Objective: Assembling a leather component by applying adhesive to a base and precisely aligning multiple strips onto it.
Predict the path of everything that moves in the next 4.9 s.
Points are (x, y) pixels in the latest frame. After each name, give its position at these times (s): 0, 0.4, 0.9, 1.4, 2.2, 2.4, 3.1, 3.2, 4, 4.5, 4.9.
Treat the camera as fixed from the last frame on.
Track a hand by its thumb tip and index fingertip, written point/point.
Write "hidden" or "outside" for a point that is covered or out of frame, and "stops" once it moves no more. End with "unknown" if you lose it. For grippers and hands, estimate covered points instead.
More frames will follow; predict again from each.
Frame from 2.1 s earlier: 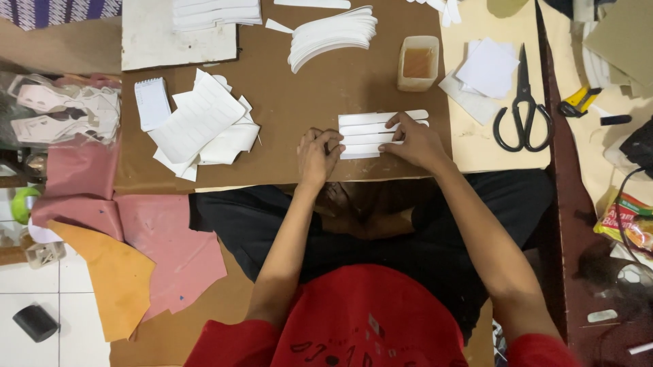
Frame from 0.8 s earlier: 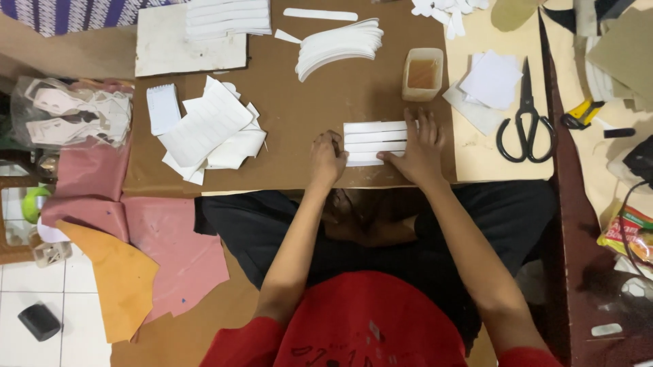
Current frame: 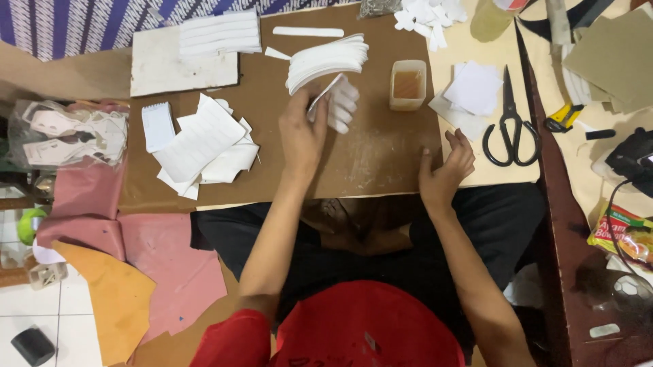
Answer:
set of four white strips on backing: (336, 102) (345, 141) (347, 141) (347, 140) (349, 139) (346, 140) (347, 140) (346, 141) (329, 149) stops
thin white square sheet: (473, 88) (473, 88) (473, 88) (473, 88) (477, 85) (473, 83) (400, 158) (401, 159) (387, 163) stops
left hand: (326, 98)/(321, 93) (355, 180)/(354, 168) (343, 179)/(345, 154) (356, 163)/(355, 151) (351, 147)/(350, 136) (355, 164)/(352, 149) (355, 166)/(325, 154) (355, 168)/(326, 157) (318, 166)/(302, 154) (400, 190)/(390, 157) (361, 127)/(334, 111)
right hand: (426, 149)/(446, 133) (401, 162)/(413, 144) (361, 180)/(357, 159) (373, 189)/(369, 175) (461, 125)/(486, 88) (479, 109)/(477, 77) (420, 179)/(408, 155) (417, 180)/(413, 156) (407, 174)/(402, 161) (410, 164)/(409, 157) (401, 104)/(417, 86)

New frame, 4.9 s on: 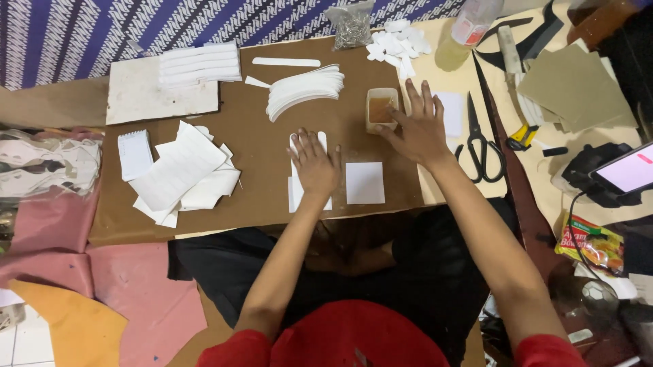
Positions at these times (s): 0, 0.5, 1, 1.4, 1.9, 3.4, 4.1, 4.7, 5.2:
left hand: (339, 149)/(312, 134) (335, 147)/(314, 132) (380, 204)/(376, 178) (375, 199)/(374, 176) (367, 200)/(363, 184) (360, 219)/(353, 196) (361, 226)/(347, 202) (353, 230)/(344, 206) (347, 234)/(343, 205)
right hand: (377, 126)/(389, 111) (370, 112)/(382, 109) (372, 111)/(383, 110) (389, 117)/(389, 119) (388, 116)/(392, 120) (365, 168)/(349, 165) (362, 172)/(359, 173) (371, 189)/(354, 193) (378, 141)/(379, 133)

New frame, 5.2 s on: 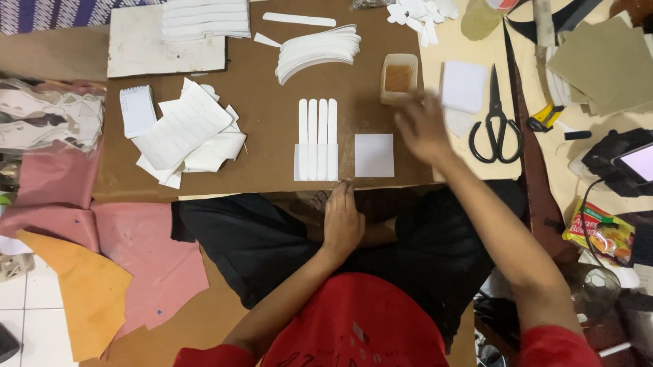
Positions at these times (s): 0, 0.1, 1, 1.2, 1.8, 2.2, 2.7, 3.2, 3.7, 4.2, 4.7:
left hand: (354, 213)/(352, 184) (356, 211)/(352, 182) (357, 210)/(354, 181) (357, 210)/(354, 181) (357, 211)/(355, 183) (359, 210)/(361, 181) (360, 212)/(361, 177) stops
right hand: (395, 118)/(397, 109) (403, 96)/(406, 72) (398, 127)/(403, 127) (389, 147)/(376, 137) (392, 165)/(376, 156) (390, 185)/(378, 178) (407, 96)/(409, 75) (407, 79)/(407, 76) (410, 117)/(406, 125) (396, 153)/(389, 141) (398, 153)/(385, 146)

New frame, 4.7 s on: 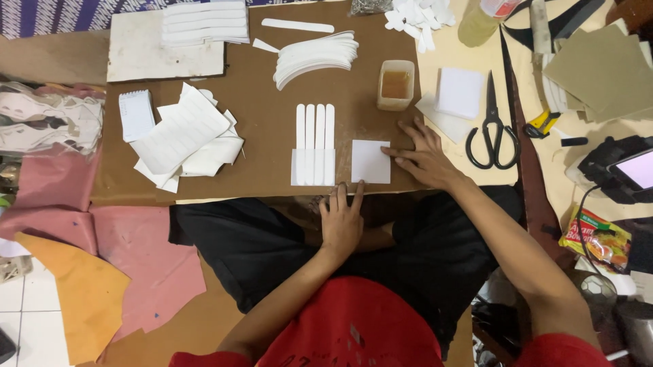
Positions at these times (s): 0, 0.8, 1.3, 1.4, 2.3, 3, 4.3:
thin white square sheet: (371, 162) (371, 162) (372, 164) (372, 164) (371, 160) (345, 142) (322, 139)
left hand: (356, 214)/(362, 181) (358, 206)/(361, 181) (358, 180)/(365, 178) (358, 180)/(363, 181) (363, 170)/(368, 167) (327, 151)/(326, 143) (299, 143)/(295, 144)
right hand: (396, 159)/(383, 153) (392, 204)/(383, 182) (423, 173)/(433, 161) (434, 168)/(445, 155) (389, 169)/(377, 152) (367, 152)/(392, 112) (342, 141)/(365, 126)

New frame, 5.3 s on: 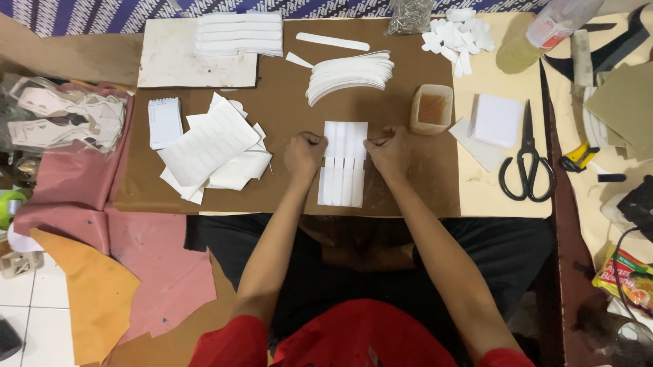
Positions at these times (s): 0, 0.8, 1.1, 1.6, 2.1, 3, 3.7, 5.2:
set of four white strips on backing: (344, 163) (344, 163) (344, 163) (344, 163) (344, 163) (344, 163) (346, 166) (361, 109)
thin white square sheet: (345, 141) (346, 141) (347, 141) (347, 141) (347, 141) (347, 141) (348, 142) (362, 132)
left hand: (320, 143)/(319, 146) (327, 141)/(320, 128) (359, 156)/(363, 135) (351, 146)/(347, 123) (349, 145)/(349, 120) (349, 141)/(345, 118) (345, 141)/(339, 117) (355, 145)/(362, 134)
right hand: (371, 142)/(388, 131) (369, 144)/(382, 118) (366, 147)/(371, 121) (363, 148)/(357, 121) (352, 150)/(354, 120) (353, 150)/(356, 120) (387, 170)/(399, 139) (388, 164)/(409, 134)

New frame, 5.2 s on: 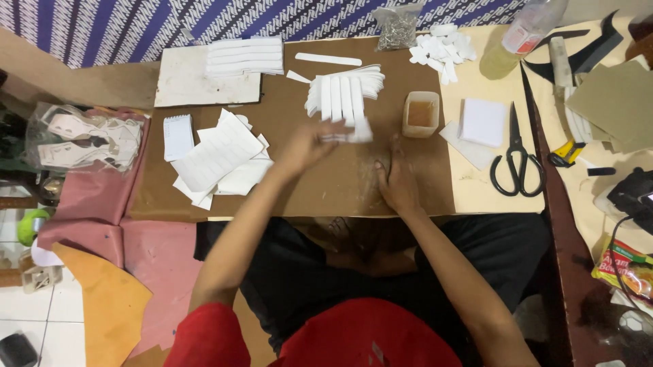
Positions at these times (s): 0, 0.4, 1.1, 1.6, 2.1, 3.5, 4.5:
set of four white strips on backing: (343, 105) (338, 146) (338, 148) (337, 150) (338, 150) (250, 72) (243, 56)
thin white square sheet: (348, 128) (343, 166) (343, 168) (343, 169) (342, 169) (271, 74) (263, 54)
left hand: (344, 143)/(350, 134) (348, 174)/(352, 157) (357, 129)/(339, 112) (328, 149)/(305, 140) (332, 148)/(314, 144) (256, 79)/(230, 80) (257, 67)/(254, 74)

